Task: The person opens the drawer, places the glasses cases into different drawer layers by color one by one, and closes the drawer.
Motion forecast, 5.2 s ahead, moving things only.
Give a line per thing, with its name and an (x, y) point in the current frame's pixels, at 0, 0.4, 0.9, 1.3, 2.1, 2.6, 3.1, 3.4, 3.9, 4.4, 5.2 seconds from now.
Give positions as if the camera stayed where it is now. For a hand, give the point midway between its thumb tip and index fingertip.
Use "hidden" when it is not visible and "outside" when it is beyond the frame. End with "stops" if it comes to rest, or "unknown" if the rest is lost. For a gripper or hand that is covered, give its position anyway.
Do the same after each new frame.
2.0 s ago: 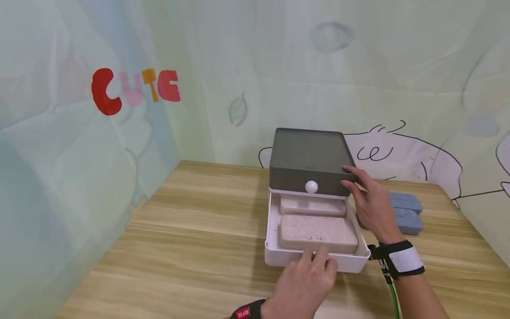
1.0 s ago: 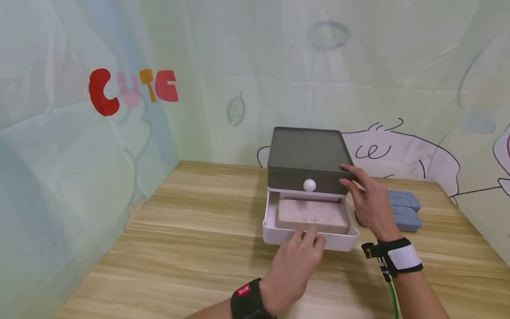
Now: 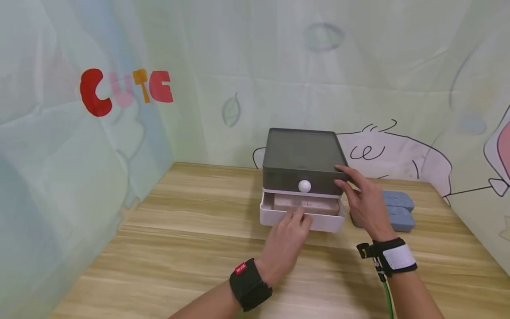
white drawer: (302, 214) (301, 211) (302, 207) (301, 203) stops
left hand: (292, 223) (290, 218) (291, 211) (290, 208) (285, 214) (286, 224) (286, 224) (287, 224) (287, 227) (288, 232) (290, 241)

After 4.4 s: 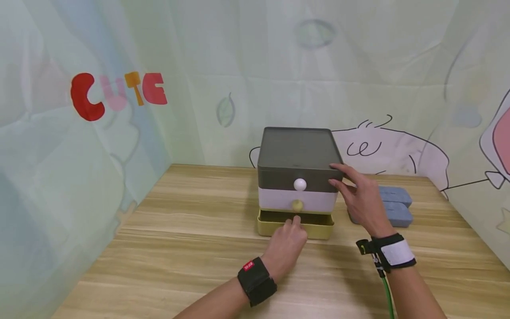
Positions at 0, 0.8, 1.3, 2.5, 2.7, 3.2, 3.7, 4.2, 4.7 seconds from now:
yellow drawer: (296, 224) (296, 229) (296, 231) (299, 237) (299, 239) (299, 243) stops
left hand: (285, 231) (287, 240) (288, 245) (289, 264) (289, 267) (289, 274) (294, 280) stops
right hand: (320, 174) (320, 174) (321, 174) (321, 174) (321, 174) (321, 174) (322, 174) (336, 168) (353, 189)

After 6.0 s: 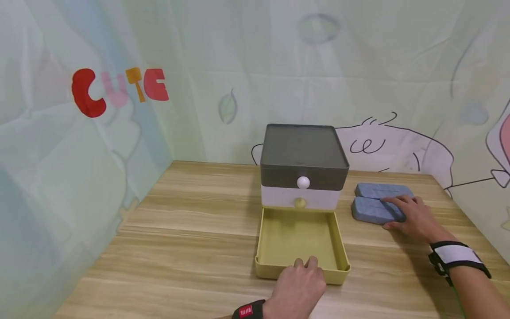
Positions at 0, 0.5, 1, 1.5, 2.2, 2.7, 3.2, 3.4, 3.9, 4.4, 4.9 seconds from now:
blue glasses case: (382, 211) (382, 212) (386, 210) (388, 211) (371, 218) (351, 219) (329, 222) (320, 223) (305, 227) (301, 231) (301, 232)
right hand: (370, 212) (371, 213) (374, 211) (377, 212) (360, 218) (341, 218) (319, 222) (311, 224) (297, 230) (292, 234) (293, 235)

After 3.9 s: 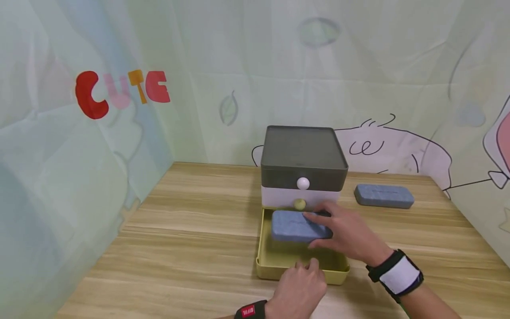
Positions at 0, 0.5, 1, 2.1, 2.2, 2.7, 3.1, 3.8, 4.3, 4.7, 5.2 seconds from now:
right hand: (297, 230) (292, 234) (293, 235) (296, 230) (297, 230) (298, 226) (298, 226) (327, 212) (343, 196) (352, 194) (370, 195)

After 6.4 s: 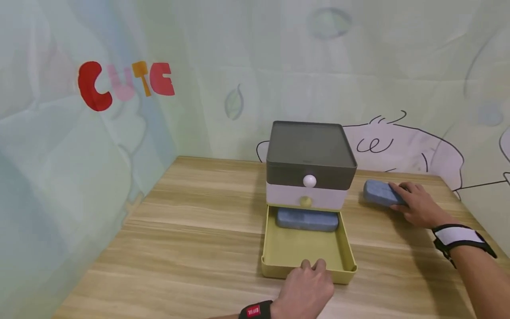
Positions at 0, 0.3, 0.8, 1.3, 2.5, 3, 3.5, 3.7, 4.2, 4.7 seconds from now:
blue glasses case: (390, 195) (387, 195) (385, 198) (385, 205) (354, 228) (324, 232) (310, 236) (308, 241) (309, 247) (310, 246)
right hand: (378, 194) (375, 195) (374, 198) (372, 205) (341, 228) (311, 234) (293, 240) (292, 244) (294, 246) (316, 206)

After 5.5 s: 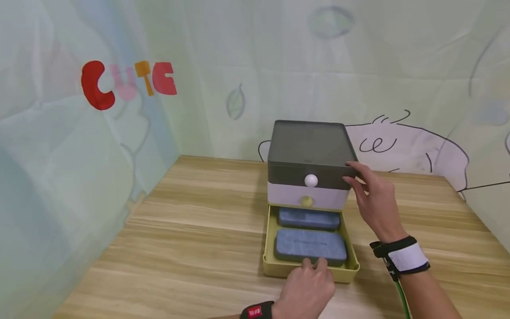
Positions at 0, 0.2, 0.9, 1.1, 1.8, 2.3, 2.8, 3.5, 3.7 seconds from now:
yellow drawer: (310, 244) (309, 242) (309, 240) (309, 239) (308, 234) (307, 230) (306, 229) (306, 225) (305, 223)
blue glasses case: (311, 245) (310, 243) (310, 238) (310, 236) (309, 228) (308, 222) (307, 220) (307, 215) (307, 215)
left hand: (307, 275) (306, 272) (304, 269) (304, 267) (301, 254) (300, 246) (300, 239) (296, 231) (296, 229)

